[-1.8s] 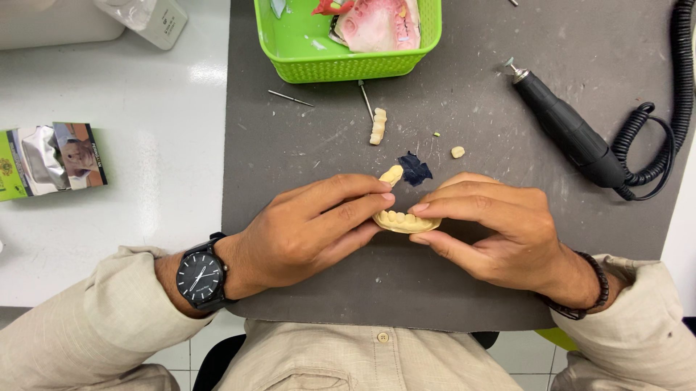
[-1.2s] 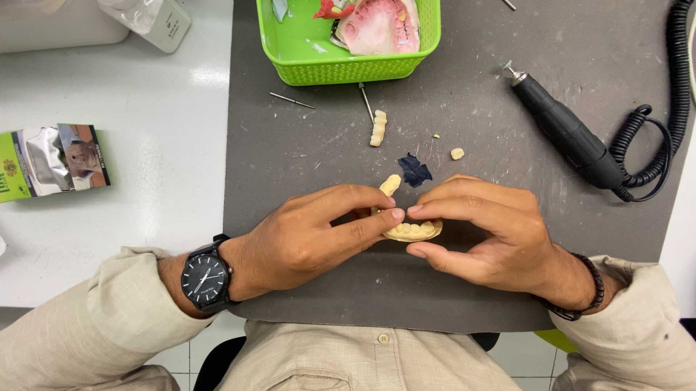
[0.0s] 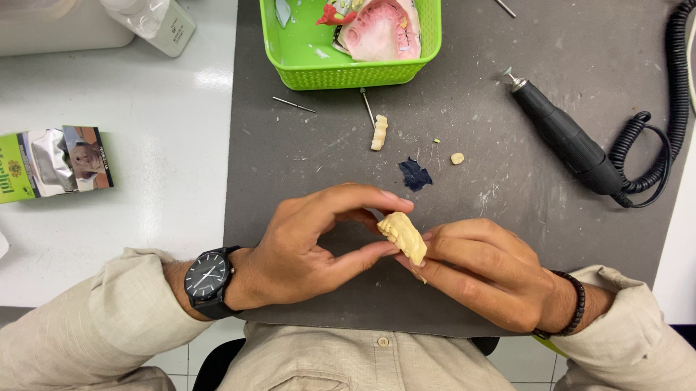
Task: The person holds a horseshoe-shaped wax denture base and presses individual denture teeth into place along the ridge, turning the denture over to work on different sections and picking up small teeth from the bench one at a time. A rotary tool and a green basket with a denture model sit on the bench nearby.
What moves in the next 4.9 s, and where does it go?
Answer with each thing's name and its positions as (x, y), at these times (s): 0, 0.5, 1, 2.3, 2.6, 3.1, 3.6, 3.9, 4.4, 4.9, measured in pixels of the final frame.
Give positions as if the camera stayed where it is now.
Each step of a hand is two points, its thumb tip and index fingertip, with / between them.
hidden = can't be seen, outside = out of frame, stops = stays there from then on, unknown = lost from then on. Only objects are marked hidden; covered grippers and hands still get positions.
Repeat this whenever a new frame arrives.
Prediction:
yellow horseshoe-shaped dental arch: (402, 236) (410, 238) (409, 224) (404, 225) (407, 227) (402, 234) (404, 233) (407, 234) (424, 261) (421, 263)
left hand: (391, 252)/(395, 202) (389, 247)/(396, 214) (377, 253)/(402, 182) (385, 231)/(392, 202) (382, 228)/(393, 201) (386, 239)/(395, 213) (386, 239)/(394, 208) (385, 236)/(397, 204) (392, 279)/(391, 247) (393, 301)/(399, 266)
right hand: (429, 275)/(417, 256) (401, 258)/(432, 237) (425, 241)/(433, 213) (411, 242)/(397, 213) (414, 247)/(401, 214) (418, 249)/(404, 224) (420, 229)/(395, 210) (424, 230)/(393, 210) (442, 249)/(406, 230) (437, 247)/(403, 232)

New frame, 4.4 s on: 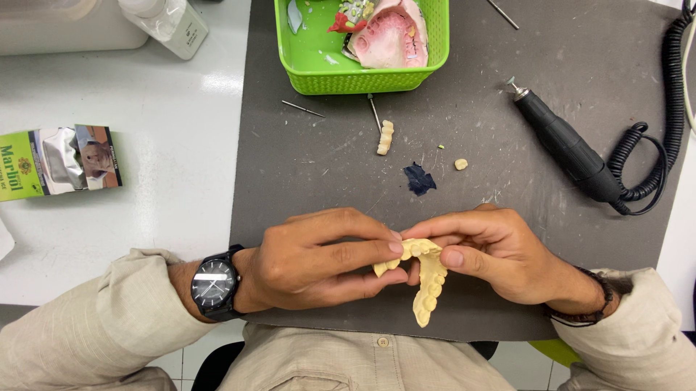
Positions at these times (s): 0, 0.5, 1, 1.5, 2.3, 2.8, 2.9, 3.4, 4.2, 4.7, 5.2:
yellow horseshoe-shaped dental arch: (427, 264) (425, 266) (429, 252) (428, 241) (423, 237) (408, 231) (407, 232) (408, 241) (406, 240) (407, 241) (420, 238)
left hand: (397, 281)/(397, 249) (397, 303)/(405, 268) (397, 277)/(396, 242) (395, 253)/(393, 224) (390, 242)/(390, 218) (393, 247)/(388, 226) (393, 248)/(390, 229) (395, 258)/(395, 236) (393, 260)/(394, 239) (393, 257)/(395, 238) (392, 255)/(391, 206)
right hand: (445, 253)/(409, 234) (440, 251)/(406, 236) (441, 235)/(407, 227) (443, 231)/(414, 215) (440, 232)/(411, 212) (418, 254)/(419, 215) (416, 256)/(419, 217) (414, 267)/(424, 226) (413, 265)/(423, 228) (413, 267)/(419, 225) (441, 237)/(417, 208)

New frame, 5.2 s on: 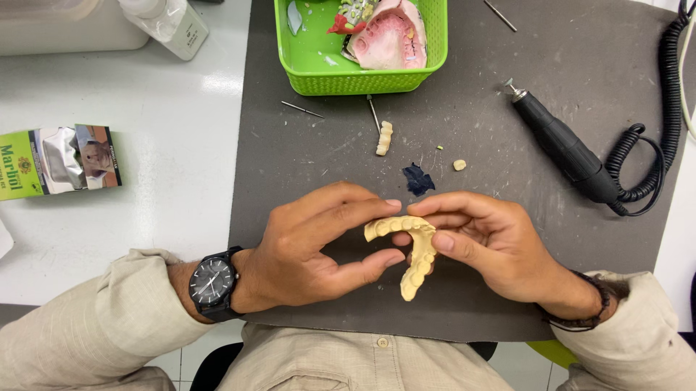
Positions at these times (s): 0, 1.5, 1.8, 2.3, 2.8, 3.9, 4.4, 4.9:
yellow horseshoe-shaped dental arch: (419, 239) (421, 236) (403, 202) (381, 211) (378, 211) (384, 216) stops
cream molar denture tooth: (459, 165) (459, 165) (459, 165) (458, 167) (433, 201) (423, 214) (406, 222) hidden
left hand: (391, 256)/(390, 206) (388, 260)/(404, 249) (371, 224)/(385, 213) (357, 234)/(368, 215) (364, 234)/(363, 220) (376, 244)/(378, 222) stops
right hand: (439, 238)/(416, 209) (425, 261)/(424, 219) (456, 198)/(464, 174) (458, 179)/(456, 158) (442, 211)/(437, 198) (426, 222)/(428, 211) (409, 231)/(417, 218) (397, 237)/(407, 219)

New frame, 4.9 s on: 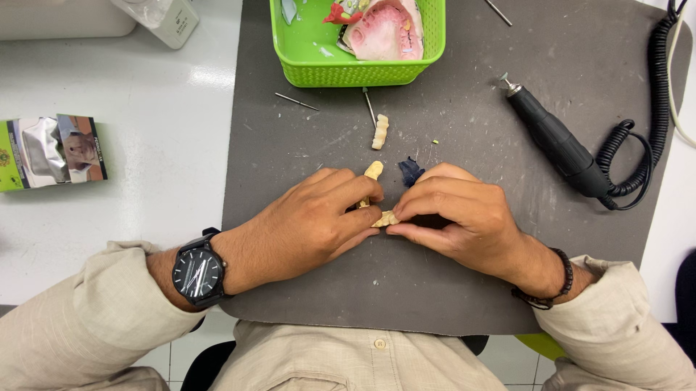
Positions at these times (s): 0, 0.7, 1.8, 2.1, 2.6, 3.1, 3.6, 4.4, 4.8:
yellow horseshoe-shaped dental arch: (377, 214) (377, 215) (369, 193) (370, 190) (371, 187) (373, 184) (376, 177) (366, 203) (371, 211)
small beige denture tooth: hidden hidden hidden hidden hidden (385, 217) (386, 217) (350, 180) hidden
left hand: (374, 241)/(376, 219) (373, 241)/(375, 219) (372, 235)/(376, 217) (373, 238)/(379, 221) (376, 236)/(376, 224) (373, 233)/(376, 220) (373, 234)/(379, 219) (347, 187)/(345, 179) (358, 207)/(373, 184)

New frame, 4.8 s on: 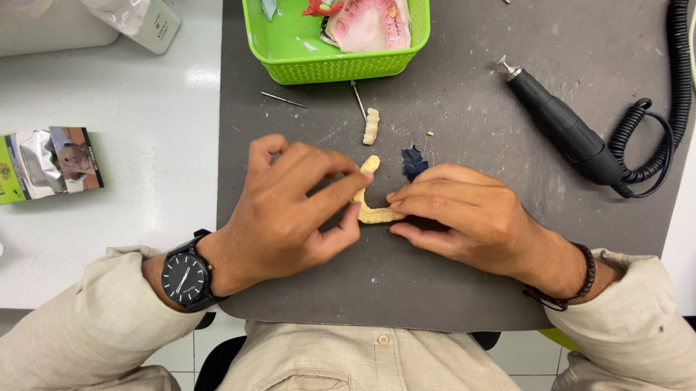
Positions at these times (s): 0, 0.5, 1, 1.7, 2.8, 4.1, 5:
yellow horseshoe-shaped dental arch: (367, 209) (387, 215) (387, 213) (388, 214) (390, 217) (383, 220) (363, 178)
cream molar denture tooth: hidden (406, 209) (409, 205) (409, 206) (407, 210) (411, 210) (393, 214)
left hand: (352, 205)/(365, 182) (374, 237)/(384, 210) (379, 237)/(388, 202) (379, 239)/(389, 206) (382, 241)/(388, 215) (382, 249)/(385, 210) (377, 233)/(382, 216)
right hand: (396, 226)/(397, 202) (408, 220)/(416, 197) (414, 215)/(419, 192) (414, 216)/(418, 195) (414, 219)/(419, 201) (421, 219)/(425, 202) (399, 226)/(408, 209)

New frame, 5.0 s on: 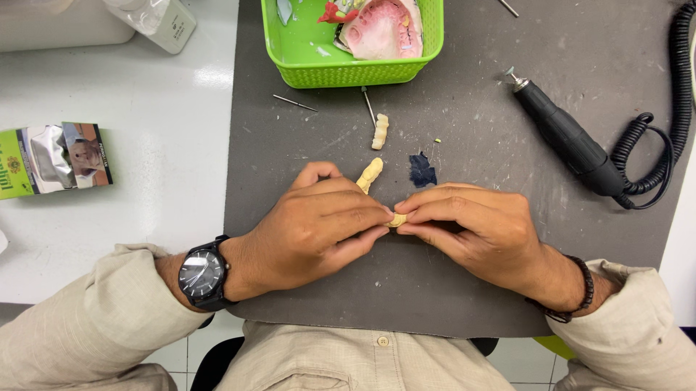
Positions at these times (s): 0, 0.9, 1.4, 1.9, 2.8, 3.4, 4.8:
cream molar denture tooth: (398, 218) (404, 245) (404, 246) (404, 248) (404, 248) (407, 247) (389, 222)
left hand: (382, 237)/(388, 220) (389, 254)/(401, 232) (383, 266)/(398, 247) (386, 270)/(401, 246) (390, 250)/(400, 236) (392, 254)/(400, 239) (375, 232)/(384, 214)
right hand: (404, 231)/(413, 214) (416, 251)/(430, 229) (411, 255)/(432, 234) (410, 254)/(432, 236) (405, 258)/(413, 233) (408, 253)/(415, 230) (397, 240)/(406, 211)

